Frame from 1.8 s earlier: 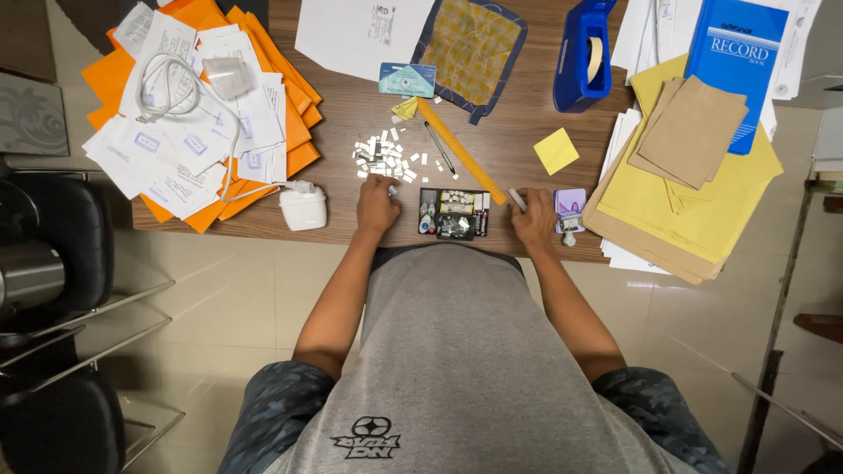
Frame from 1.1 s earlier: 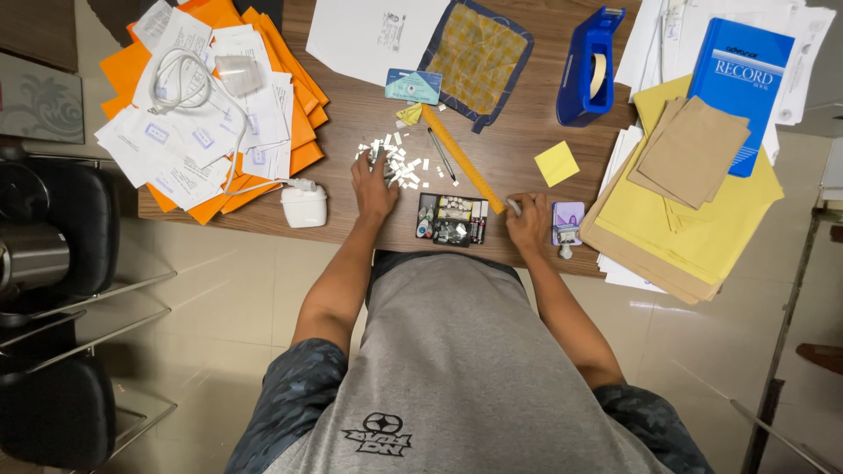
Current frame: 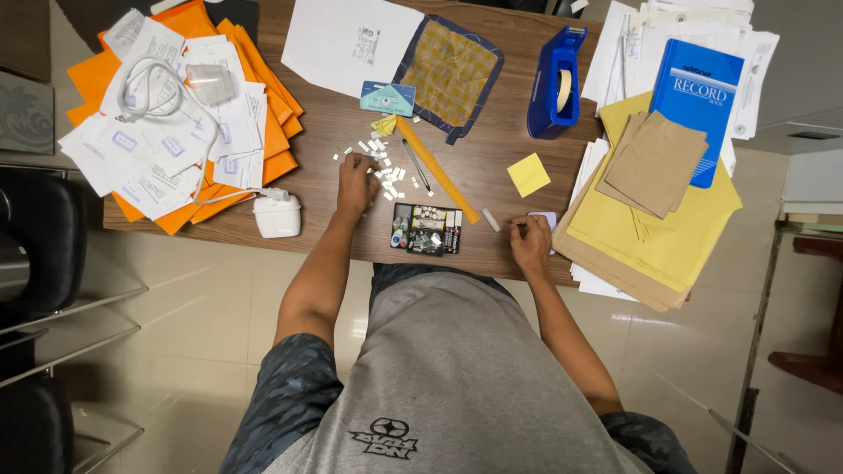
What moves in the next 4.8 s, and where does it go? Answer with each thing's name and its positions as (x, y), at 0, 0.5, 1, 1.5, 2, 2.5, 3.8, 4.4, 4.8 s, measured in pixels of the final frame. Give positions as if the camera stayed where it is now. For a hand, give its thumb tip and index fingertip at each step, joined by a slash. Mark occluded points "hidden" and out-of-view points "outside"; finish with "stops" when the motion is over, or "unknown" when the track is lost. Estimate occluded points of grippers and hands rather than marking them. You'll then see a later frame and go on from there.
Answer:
short silver staple strip: hidden hidden (340, 178) (347, 202) (349, 205) (353, 196) hidden hidden hidden
left hand: (371, 185)/(376, 167) (359, 164)/(356, 150) (347, 148)/(344, 153) (349, 186)/(354, 191) (354, 191)/(356, 193) (355, 181)/(363, 183) (413, 211)/(420, 209) (432, 221)/(435, 220) (427, 229)/(429, 224)
right hand: (513, 223)/(515, 220) (499, 213)/(503, 211) (420, 162)/(422, 158) (391, 143)/(383, 139) (403, 157)/(385, 148) (389, 152)/(384, 140) (417, 217)/(422, 207) (431, 224)/(433, 214) (434, 231)/(431, 223)

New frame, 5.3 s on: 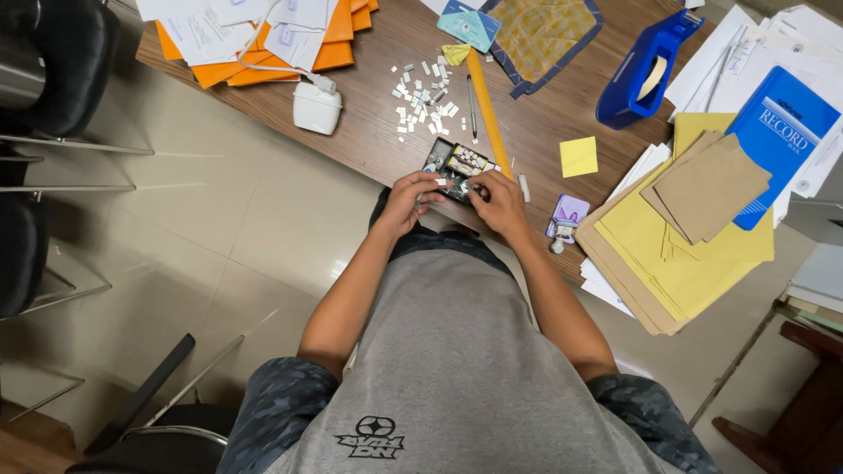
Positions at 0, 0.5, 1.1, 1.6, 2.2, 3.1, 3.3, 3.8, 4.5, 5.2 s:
left hand: (433, 184)/(439, 178) (445, 184)/(449, 181) (441, 149)/(449, 157) (434, 172)/(450, 168) (435, 164)/(439, 168) (438, 140)/(455, 157) (441, 156)/(451, 158) (416, 132)/(419, 127) (412, 114)/(415, 92) (417, 102)/(420, 94)
right hand: (470, 193)/(471, 181) (472, 189)/(472, 182) (456, 198)/(461, 196) (435, 177)/(447, 169) (446, 191)/(452, 190) (425, 175)/(432, 165) (440, 169)/(443, 161) (467, 173)/(467, 170) (449, 177)/(453, 171) (443, 148)/(449, 146)

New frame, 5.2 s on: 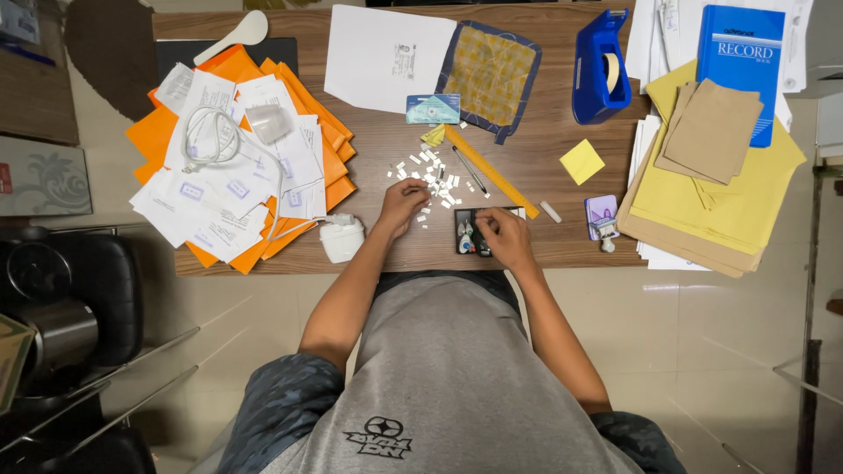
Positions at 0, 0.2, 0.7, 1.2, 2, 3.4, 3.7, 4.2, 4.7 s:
left hand: (428, 194)/(426, 187) (446, 195)/(443, 186) (455, 179)/(450, 173) (463, 192)/(458, 185) (472, 213)/(468, 205) (479, 252)/(486, 245) (478, 251)/(488, 241) (480, 228)/(476, 219) (479, 219)/(478, 209)
right hand: (479, 221)/(481, 215) (465, 202)/(467, 193) (462, 184)/(461, 172) (498, 214)/(495, 209) (506, 201)/(504, 196) (486, 247)/(488, 232) (486, 244)/(490, 235) (486, 240)/(490, 224) (489, 233)/(491, 223)

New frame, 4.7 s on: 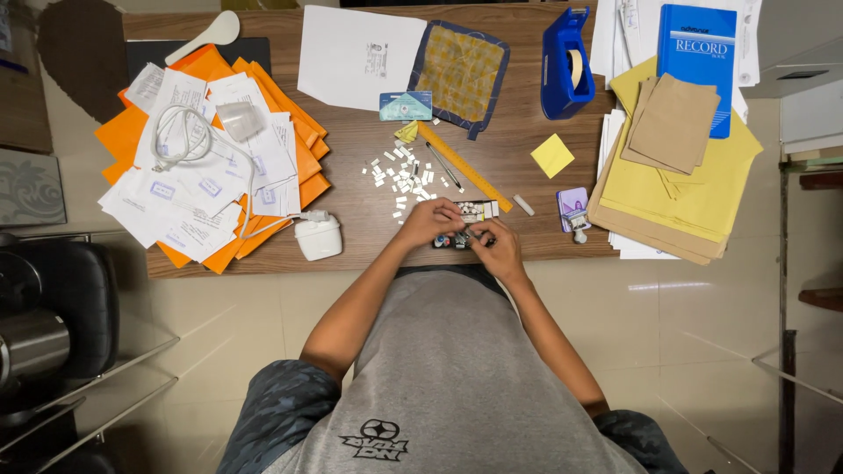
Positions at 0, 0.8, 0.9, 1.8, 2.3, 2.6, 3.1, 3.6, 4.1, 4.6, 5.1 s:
bunch of small metal staple pieces: hidden hidden hidden hidden hidden hidden hidden (428, 156) (424, 163) (421, 169) (418, 175)
left hand: (461, 224)/(460, 214) (415, 189)/(426, 173) (416, 189)/(427, 176) (414, 189)/(421, 182) (411, 182)/(413, 173) (411, 172)/(412, 166) (428, 176)/(432, 163) (403, 148)/(404, 146) (408, 153)/(424, 149) (403, 153)/(422, 147) (414, 161)/(423, 158)
right hand: (470, 238)/(472, 228) (486, 244)/(488, 239) (488, 244)/(490, 239) (487, 217)/(487, 214) (465, 195)/(466, 191) (429, 159)/(429, 154) (425, 150)/(411, 156) (425, 138)/(429, 152) (394, 144)/(404, 155) (406, 178)/(392, 167) (431, 179)/(423, 168)

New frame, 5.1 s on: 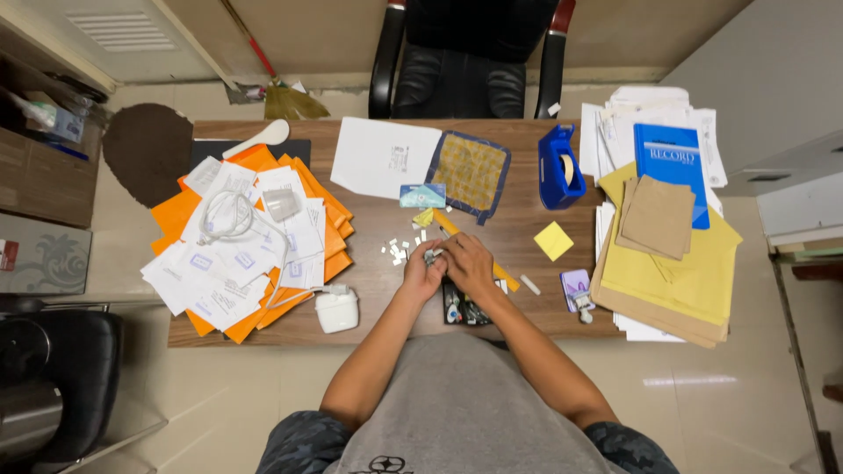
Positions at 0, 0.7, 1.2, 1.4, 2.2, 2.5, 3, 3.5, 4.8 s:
bunch of small metal staple pieces: (432, 255) (446, 268) (455, 271) (455, 281) (456, 292) (448, 284) (449, 286) (458, 295) (446, 282)
left hand: (429, 243)/(437, 241) (448, 254)/(456, 255) (457, 260)/(467, 257) (460, 269)/(469, 266) (465, 278)/(475, 281) (456, 272)/(467, 271) (455, 275)/(468, 274) (468, 280)/(480, 285) (433, 253)/(464, 264)
right hand: (447, 255)/(441, 245) (488, 269)/(491, 263) (482, 304)/(487, 294) (478, 288)/(482, 282) (477, 299)/(482, 291) (491, 314)/(499, 308) (490, 317)/(495, 308) (467, 294)/(473, 282) (479, 308)/(486, 295)

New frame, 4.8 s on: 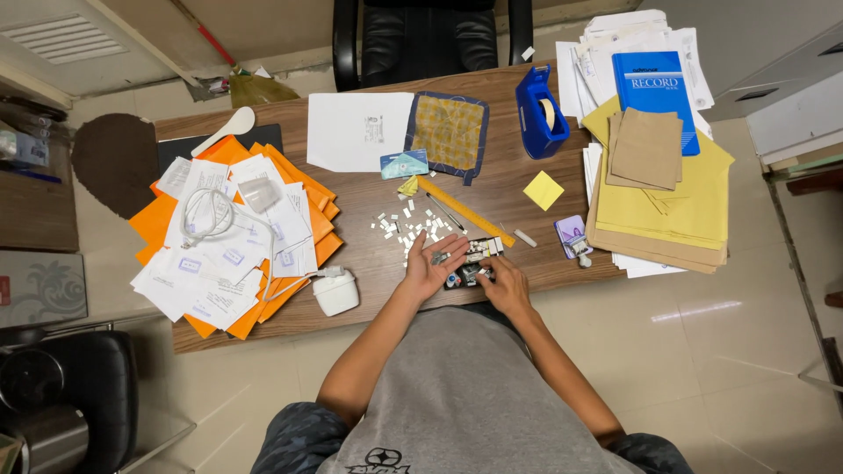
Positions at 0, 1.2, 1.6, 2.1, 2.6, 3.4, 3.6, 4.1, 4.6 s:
left hand: (422, 229)/(456, 235) (460, 253)/(470, 253) (460, 257)/(463, 252) (456, 256)/(463, 256) (468, 264)/(476, 268) (457, 264)/(467, 257) (469, 274)/(480, 267) (468, 276)/(481, 264) (456, 278)/(469, 260)
right hand: (476, 277)/(482, 263) (480, 259)/(484, 254) (482, 261)/(484, 256) (480, 266)/(482, 259) (472, 271)/(473, 262) (472, 269)/(476, 264) (471, 264)/(471, 258) (489, 268)/(490, 266) (490, 271)/(486, 267)

